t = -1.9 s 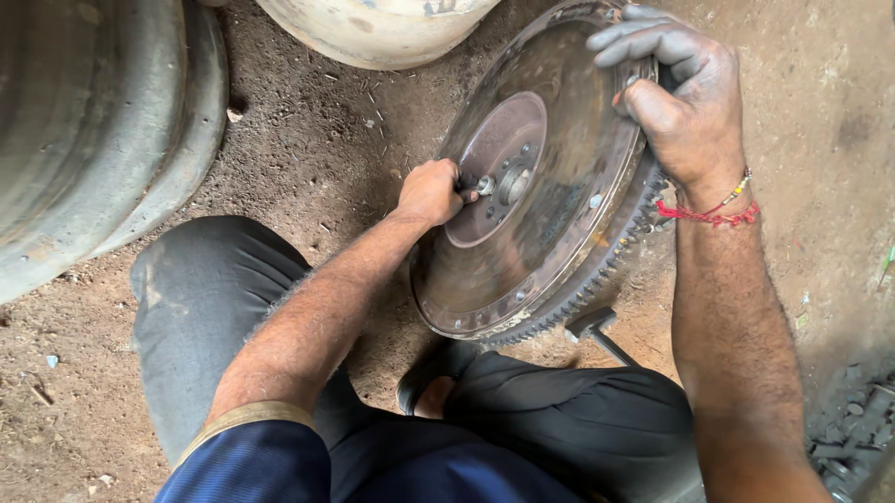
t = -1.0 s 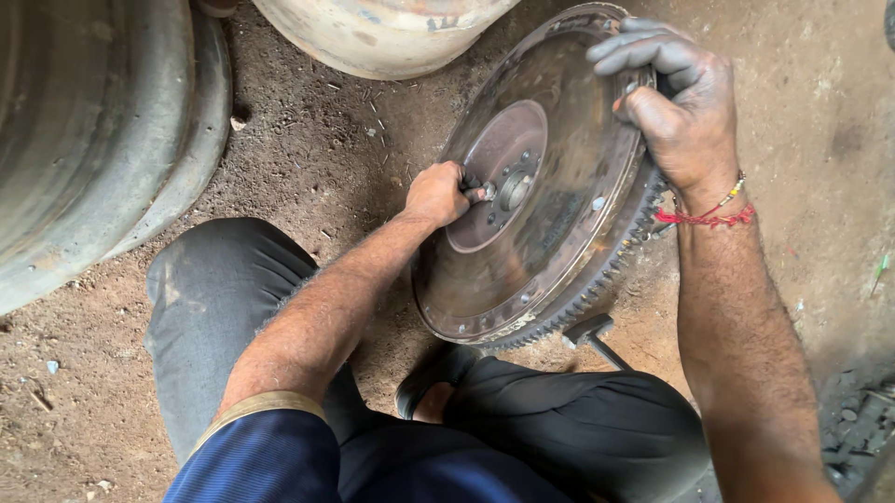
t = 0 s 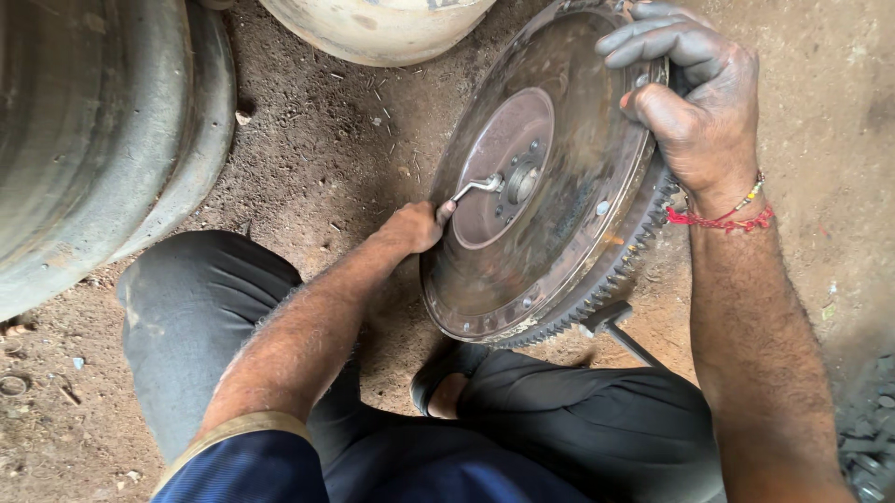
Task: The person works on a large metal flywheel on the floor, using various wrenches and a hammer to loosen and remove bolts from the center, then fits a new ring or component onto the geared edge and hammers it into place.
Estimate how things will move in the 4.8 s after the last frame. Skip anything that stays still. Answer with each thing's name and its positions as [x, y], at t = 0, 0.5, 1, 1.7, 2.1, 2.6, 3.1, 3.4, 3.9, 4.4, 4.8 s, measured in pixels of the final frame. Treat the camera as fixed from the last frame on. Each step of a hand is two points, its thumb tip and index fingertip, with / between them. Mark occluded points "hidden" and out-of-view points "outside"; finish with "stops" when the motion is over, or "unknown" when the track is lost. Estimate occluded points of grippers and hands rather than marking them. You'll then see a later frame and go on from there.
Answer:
large toothed metal flywheel: [548, 175] [548, 169] [534, 174] [456, 158] [437, 155] [436, 153] [442, 124] [447, 126] [455, 138] [497, 161] [478, 162]
offset wrench with pipe extension: [424, 228] [417, 267] [422, 263] [374, 309] [362, 324] [346, 344] [339, 338] [338, 338] [344, 330] [393, 267] [395, 284]
silver double-ended ring spanner: hidden hidden hidden [634, 232] [616, 247] [575, 245] [503, 255] [501, 249] [544, 278] [562, 266] [545, 267]
left hand: [456, 202]/[429, 217] [466, 223]/[440, 240] [472, 218]/[440, 238] [444, 228]/[426, 208] [421, 224]/[406, 210] [416, 219]/[401, 208] [412, 211]/[399, 203] [415, 207]/[403, 201] [425, 218]/[415, 215] [446, 229]/[438, 226] [457, 233]/[454, 216]
right hand: [638, 101]/[617, 69] [642, 90]/[616, 58] [714, 50]/[694, 57] [586, 242]/[586, 224] [588, 249]/[585, 239] [568, 249]/[566, 236] [504, 245]/[518, 228] [504, 247]/[517, 220] [547, 269]/[547, 233] [552, 285]/[540, 272] [551, 226]/[540, 240]

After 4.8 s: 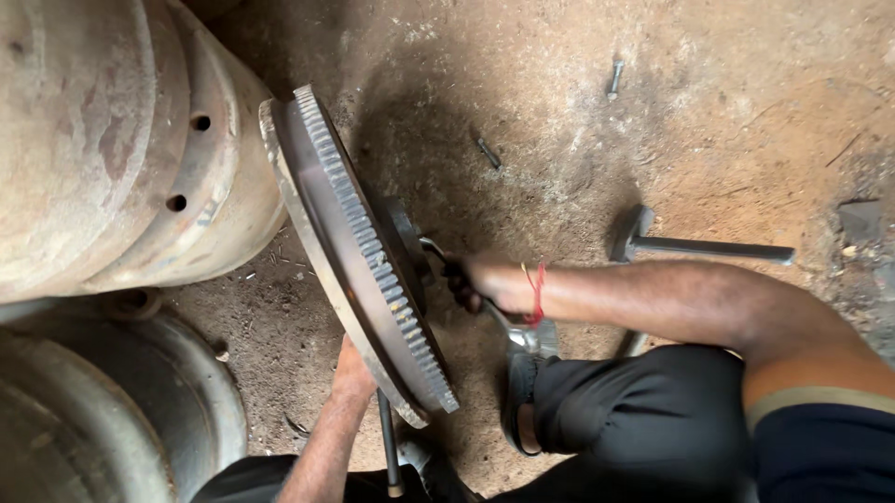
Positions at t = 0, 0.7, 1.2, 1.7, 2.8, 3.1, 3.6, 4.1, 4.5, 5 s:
large toothed metal flywheel: [358, 256] [340, 237] [348, 223] [341, 233] [378, 205] [377, 206] [376, 206] [384, 206] [378, 213] [399, 223]
offset wrench with pipe extension: [385, 405] [391, 432] [396, 429] [391, 433] [385, 317] [383, 308] [383, 309] [388, 311] [392, 321] [396, 330]
silver double-ended ring spanner: [473, 286] [455, 271] [465, 279] [465, 279] [516, 300] [520, 292] [524, 289] [538, 286] [534, 288] [541, 319]
left hand: [394, 322]/[387, 304] [383, 328]/[379, 322] [383, 320]/[383, 320] [378, 321]/[380, 324] [359, 290]/[380, 294] [359, 286]/[380, 288] [361, 287]/[382, 289] [363, 288]/[385, 292] [365, 297]/[386, 305] [376, 305]/[395, 311]
right hand: [445, 251]/[446, 273] [454, 267]/[453, 273] [462, 287]/[463, 260] [457, 285]/[461, 257] [485, 272]/[479, 278] [487, 264]/[482, 270] [489, 265]/[484, 271] [504, 260]/[502, 264] [492, 270]/[490, 278] [505, 289]/[500, 291]

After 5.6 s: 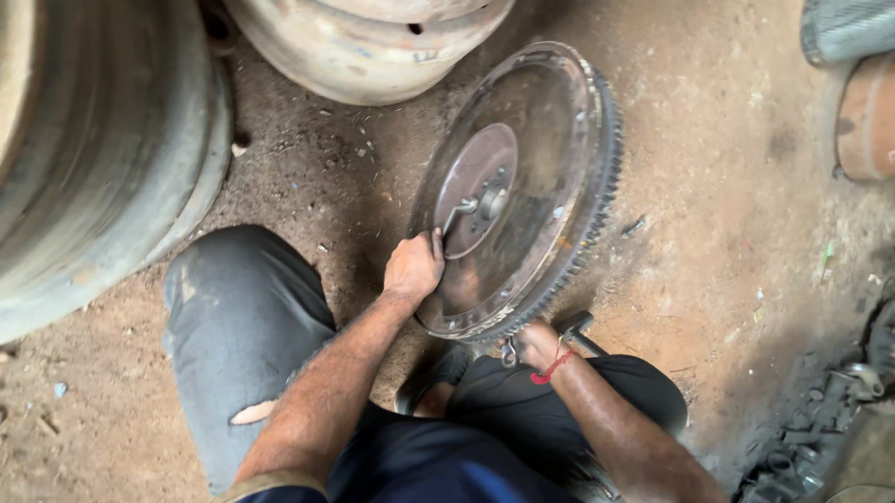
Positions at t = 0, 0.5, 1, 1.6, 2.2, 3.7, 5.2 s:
large toothed metal flywheel: [515, 193] [509, 185] [505, 178] [503, 176] [500, 190] [494, 182] [470, 176]
offset wrench with pipe extension: [425, 258] [420, 252] [425, 226] [430, 236] [436, 252] [426, 244] [410, 248]
silver double-ended ring spanner: [509, 347] [701, 174] [682, 126] [687, 127] [667, 265] [617, 239] [625, 132]
left hand: [438, 229]/[430, 248] [436, 224]/[425, 241] [440, 197]/[435, 217] [456, 212]/[445, 226] [468, 222]/[451, 238] [465, 212]/[441, 225] [441, 213]/[431, 219]
right hand: [504, 313]/[499, 314] [673, 195]/[638, 205] [629, 164]/[611, 170] [624, 165]/[606, 167] [667, 258]/[654, 253] [630, 219]/[594, 209] [656, 76]/[624, 118]

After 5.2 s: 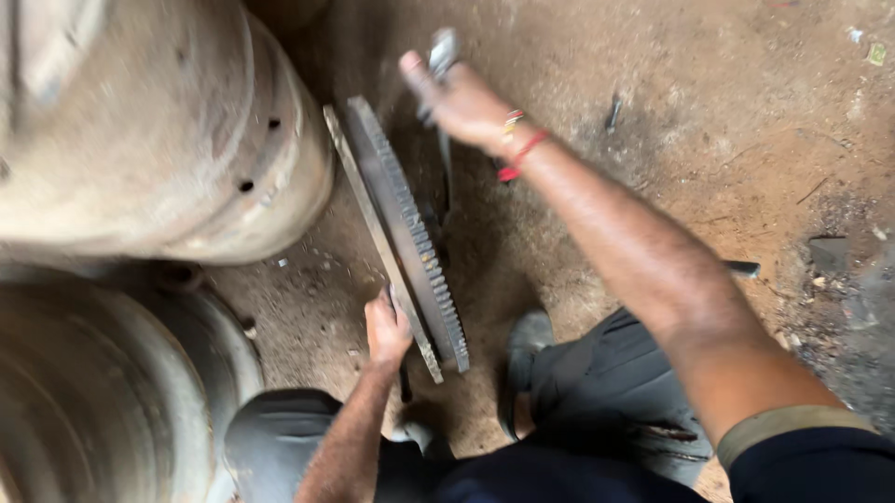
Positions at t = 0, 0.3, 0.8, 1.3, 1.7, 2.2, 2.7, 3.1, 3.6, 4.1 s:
large toothed metal flywheel: [397, 240] [402, 239] [403, 239] [405, 242] [394, 234] [388, 227] [398, 219] [411, 222] [419, 237] [424, 249]
silver double-ended ring spanner: [443, 119] [496, 141] [528, 238] [467, 199] [504, 193] [482, 246] [462, 251] [482, 248] hidden hidden
right hand: [413, 64]/[434, 109] [478, 99]/[488, 140] [508, 236]/[504, 237] [479, 208]/[484, 220] [477, 199]/[479, 200] [468, 216]/[465, 219] [456, 214]/[455, 218] [469, 227]/[464, 212] [477, 265]/[451, 273] [475, 270]/[448, 275]

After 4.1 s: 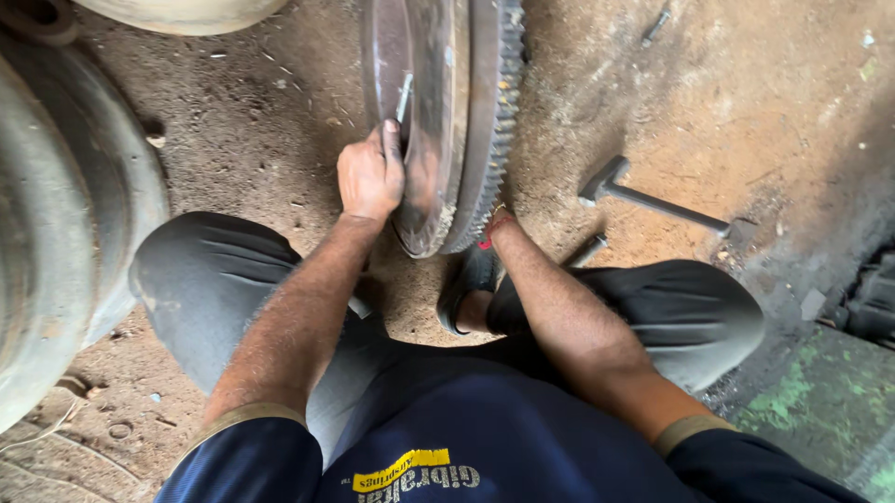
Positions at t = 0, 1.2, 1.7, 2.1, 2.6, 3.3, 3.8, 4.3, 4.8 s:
large toothed metal flywheel: [442, 101] [438, 116] [442, 114] [420, 62] [405, 63] [447, 69] [442, 60] [368, 74] [375, 80]
offset wrench with pipe extension: [382, 182] [381, 174] [381, 174] [370, 180] [375, 188] [363, 179] [290, 166] [262, 132] [262, 132]
silver double-ended ring spanner: hidden hidden hidden [474, 229] [532, 147] outside outside outside [468, 182]
left hand: [392, 124]/[394, 140] [380, 118]/[387, 132] [380, 126]/[384, 141] [378, 126]/[383, 139] [379, 124]/[382, 148] [371, 134]/[366, 153] [292, 136]/[264, 135] [354, 133]/[348, 119] [363, 114]/[363, 114]
right hand: [468, 156]/[435, 153] [474, 172]/[456, 171] [478, 183]/[461, 182] [475, 168]/[454, 190] [490, 149]/[478, 173] [470, 24]/[514, 36] [470, 16]/[511, 38] [550, 29]/[533, 37] [443, 198]/[443, 201]

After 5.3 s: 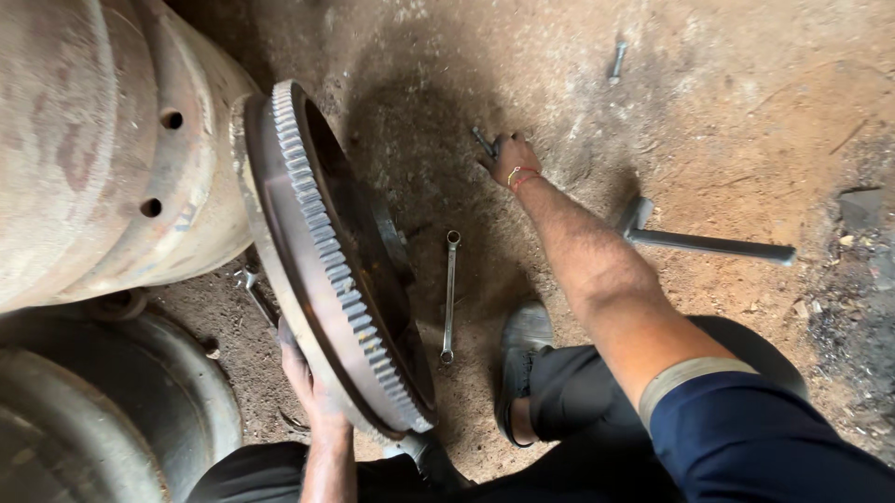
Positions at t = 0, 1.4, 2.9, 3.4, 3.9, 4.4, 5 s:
large toothed metal flywheel: [333, 263] [356, 290] [323, 268] [330, 262] [395, 270] [363, 277] [352, 277]
dark threaded hex bolt: [484, 142] [370, 393] [422, 293] hidden hidden hidden hidden
left hand: [301, 334]/[313, 306] [359, 407]/[340, 389] [357, 340]/[367, 336] [365, 333]/[371, 327] [391, 327]/[397, 314] [387, 339]/[383, 331] [346, 324]/[361, 319]
right hand: [484, 160]/[500, 145] [416, 388]/[394, 366] [444, 291]/[448, 288] [419, 290]/[415, 263] [446, 289]/[447, 293] [442, 284]/[456, 298] [435, 276]/[459, 286]

